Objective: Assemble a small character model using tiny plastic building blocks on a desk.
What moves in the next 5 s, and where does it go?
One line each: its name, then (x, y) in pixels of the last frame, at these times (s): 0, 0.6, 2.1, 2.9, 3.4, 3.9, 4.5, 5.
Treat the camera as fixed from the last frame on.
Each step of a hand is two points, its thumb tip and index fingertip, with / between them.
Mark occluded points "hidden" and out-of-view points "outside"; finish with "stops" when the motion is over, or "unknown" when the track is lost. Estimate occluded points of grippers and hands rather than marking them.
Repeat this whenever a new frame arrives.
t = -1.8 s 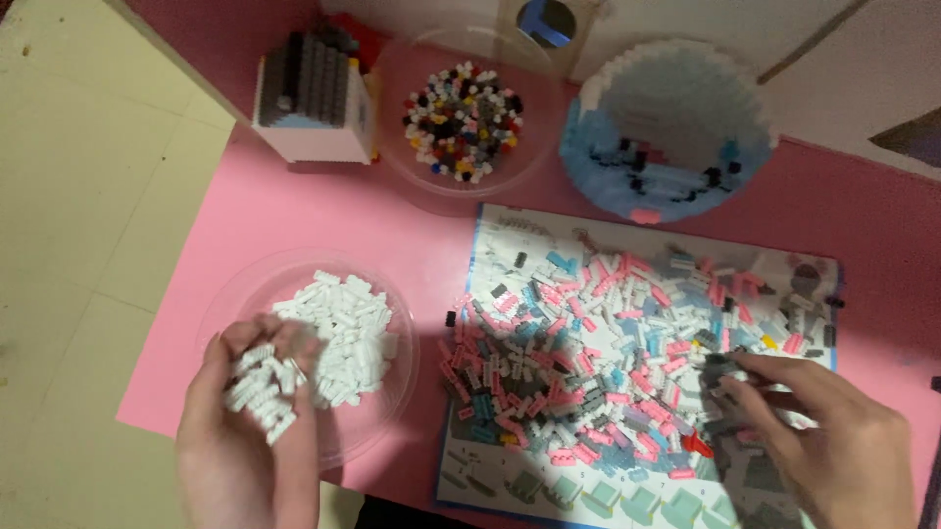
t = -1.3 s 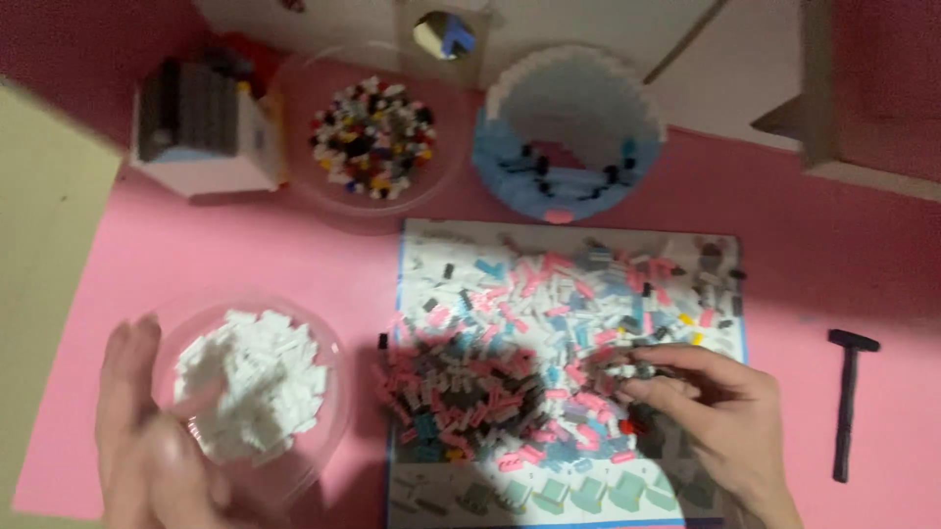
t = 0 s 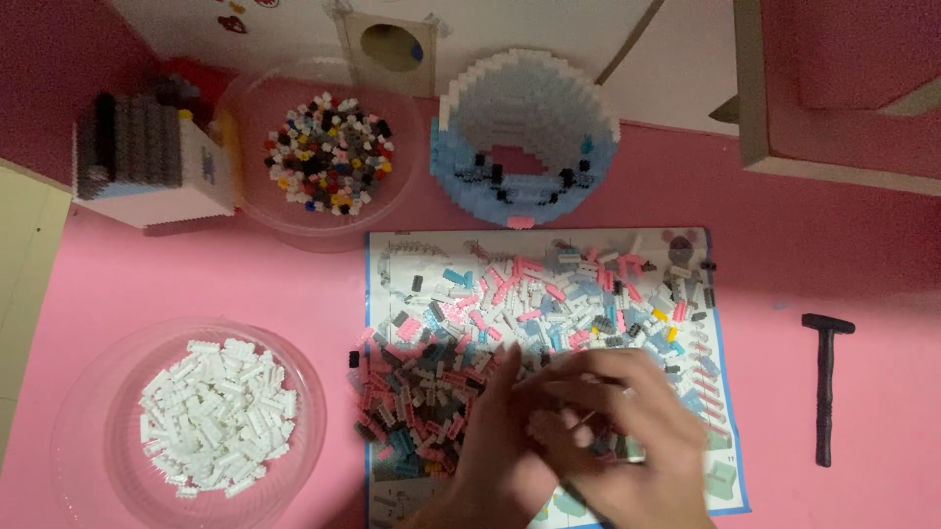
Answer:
small bunch of white bricks: hidden hidden (466, 339) (449, 307) (441, 289) (391, 316) hidden hidden
small white brick: hidden hidden hidden hidden hidden hidden (602, 286) (571, 288)
left hand: (508, 351)/(559, 366) (129, 405)/(180, 420) (469, 302)/(497, 320) (516, 282)/(504, 289) (475, 273)/(484, 268) (373, 293)/(392, 285) (450, 342)/(441, 327) (446, 342)/(439, 334)
right hand: (552, 424)/(555, 394) (613, 310)/(627, 277) (590, 281)/(602, 261) (558, 282)/(558, 270) (557, 284)/(559, 282) (480, 300)/(482, 273) (581, 288)/(575, 277) (484, 299)/(489, 293)

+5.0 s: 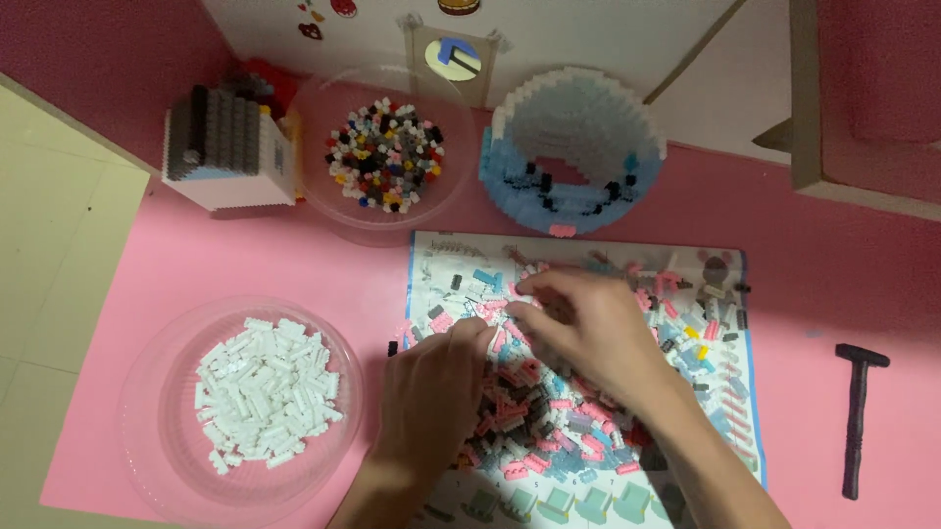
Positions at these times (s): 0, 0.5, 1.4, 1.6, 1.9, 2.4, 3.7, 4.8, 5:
small white brick: (612, 298) (583, 298) (499, 275) (568, 296) (523, 360) hidden hidden hidden hidden
left hand: (484, 342)/(477, 333) (476, 297)/(469, 288) (480, 384)/(482, 369) (496, 396)/(500, 379) (515, 385)/(514, 367) (395, 466)/(400, 466) (428, 423)/(406, 382) (424, 412)/(409, 390) (428, 410)/(417, 388)
right hand: (524, 303)/(527, 298) (586, 283)/(567, 274) (504, 293)/(506, 281) (572, 292)/(549, 291) (559, 310)/(530, 343) (529, 253)/(533, 294) (473, 322)/(467, 313) (458, 401)/(451, 380) (461, 384)/(480, 388)

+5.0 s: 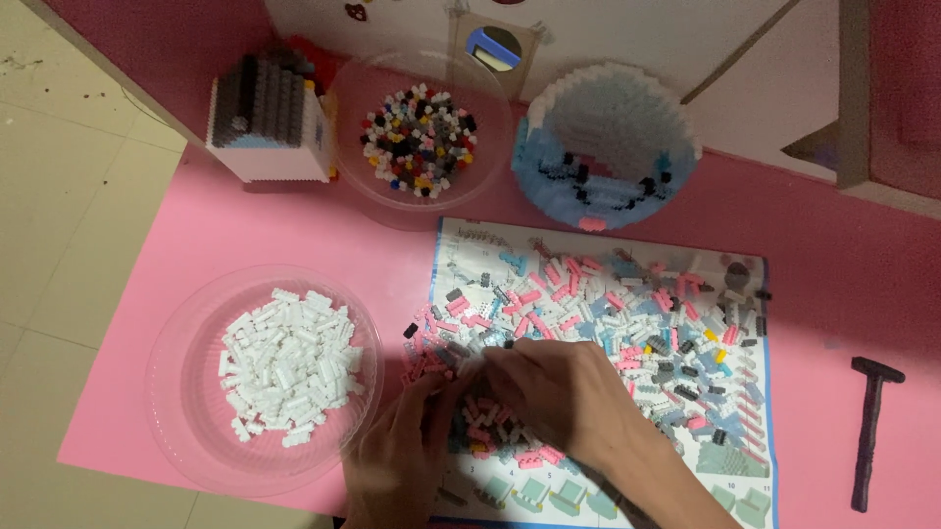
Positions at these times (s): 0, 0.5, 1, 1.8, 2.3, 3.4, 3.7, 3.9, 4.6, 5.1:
small bunch of white bricks: hidden (581, 349) hidden hidden (597, 372) (583, 364) (582, 363) (583, 364) (606, 325) hidden
left hand: (446, 399)/(437, 376) (466, 410)/(464, 400) (430, 408)/(448, 403) (432, 410)/(454, 422) (523, 371)/(523, 366) (540, 384)/(538, 397) (538, 379)/(538, 395) (539, 381)/(537, 397) (491, 364)/(500, 381) (354, 433)/(342, 382)
right hand: (484, 372)/(502, 378) (578, 328)/(566, 338) (505, 358)/(490, 345) (509, 364)/(492, 336) (558, 367)/(534, 361) (554, 386)/(536, 372) (551, 383)/(532, 371) (552, 387)/(537, 375) (580, 334)/(571, 332) (421, 141)/(443, 156)

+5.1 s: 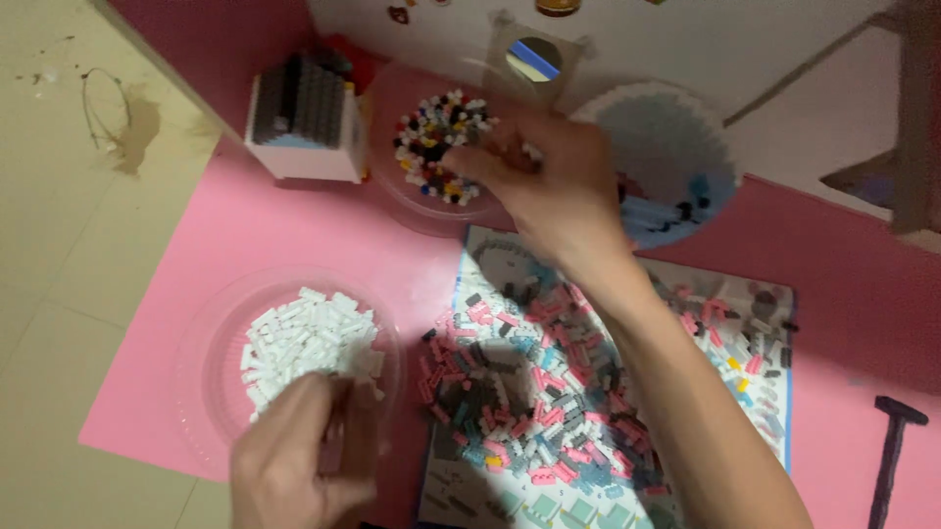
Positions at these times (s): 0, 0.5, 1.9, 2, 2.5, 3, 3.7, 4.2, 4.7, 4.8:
joined pink and white bricks: hidden hidden hidden hidden (599, 347) (609, 374) (588, 381) (599, 384) (603, 374) (605, 377)
left hand: (372, 445)/(363, 392) (336, 429)/(306, 361) (486, 455)/(494, 409) (488, 456)/(498, 411) (492, 464)/(496, 429) (470, 475)/(474, 438) (573, 390)/(570, 381) (586, 386)/(588, 397) (577, 372)/(589, 411) (582, 380)/(593, 407)
right hand: (459, 155)/(479, 170) (269, 366)/(284, 363) (516, 398)/(518, 386) (529, 388)/(520, 375) (616, 334)/(596, 334) (619, 338)/(593, 355) (586, 390)/(585, 361) (610, 392)/(586, 399) (622, 398)/(613, 371) (618, 401)/(614, 371)

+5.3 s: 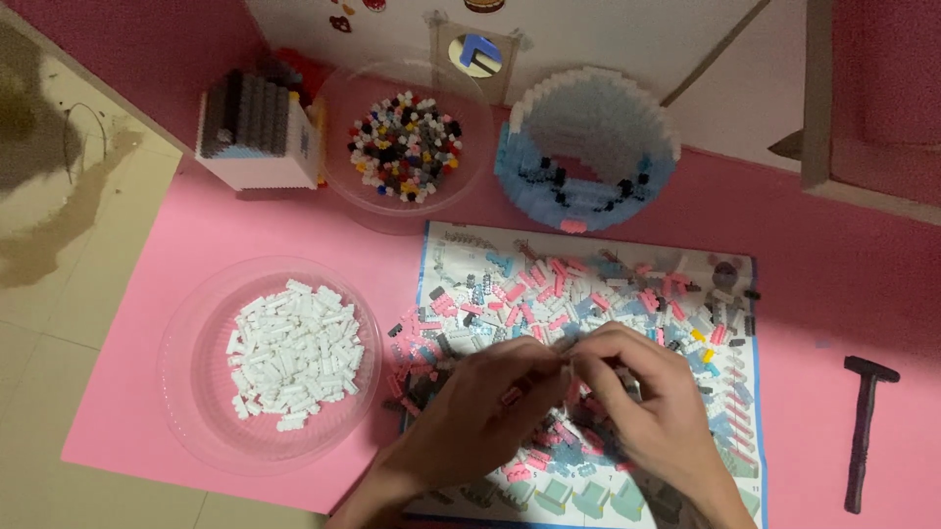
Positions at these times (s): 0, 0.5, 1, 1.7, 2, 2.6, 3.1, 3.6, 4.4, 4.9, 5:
joined pink and white bricks: (566, 353) (550, 341) (545, 322) hidden hidden hidden hidden hidden hidden hidden hidden
left hand: (560, 384)/(559, 390) (540, 347)/(529, 362) (537, 324)/(518, 355) (520, 312)/(512, 334) (507, 408)/(507, 373) (436, 392)/(440, 387) (528, 344)/(519, 355) (536, 337)/(529, 344) (542, 346)/(538, 345) (525, 345)/(521, 358) (513, 346)/(513, 360)
right hand: (586, 364)/(566, 357) (570, 339)/(559, 342) (564, 321)/(547, 323) (641, 350)/(633, 346) (553, 335)/(537, 321) (474, 351)/(465, 378) (537, 368)/(520, 384) (536, 360)/(525, 377) (546, 365)/(539, 374) (531, 385)/(538, 378) (521, 409)/(526, 383)

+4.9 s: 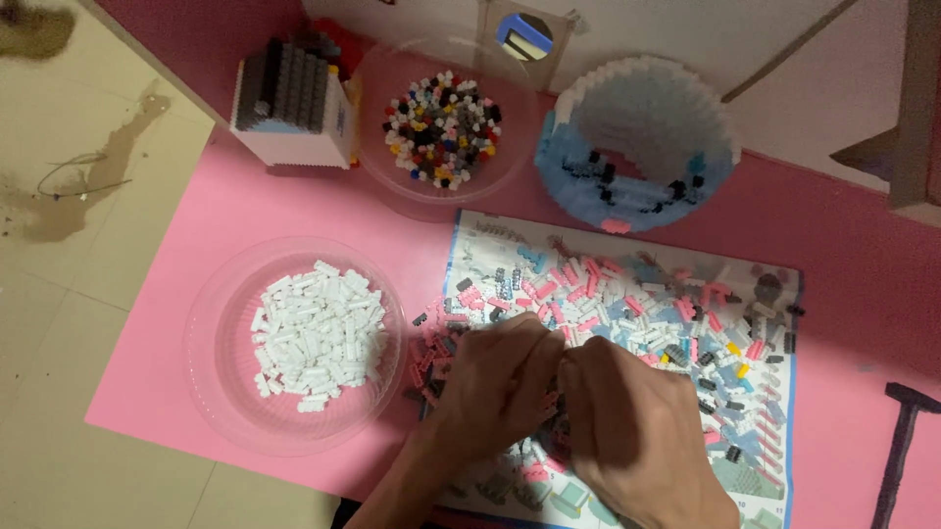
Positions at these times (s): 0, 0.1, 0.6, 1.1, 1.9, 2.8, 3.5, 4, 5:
left hand: (558, 354)/(553, 367) (546, 354)/(544, 369) (338, 476)/(314, 419) (426, 431)/(424, 403) (526, 434)/(520, 403) (462, 396)/(470, 421) (457, 409)/(450, 448) (452, 468)/(439, 453) (445, 425)/(455, 450)
right hand: (559, 395)/(567, 389) (547, 419)/(554, 393) (473, 355)/(459, 349) (512, 372)/(502, 369) (576, 324)/(584, 301) (560, 333)/(572, 322) (555, 367)/(550, 351) (601, 347)/(592, 338) (515, 398)/(520, 367)

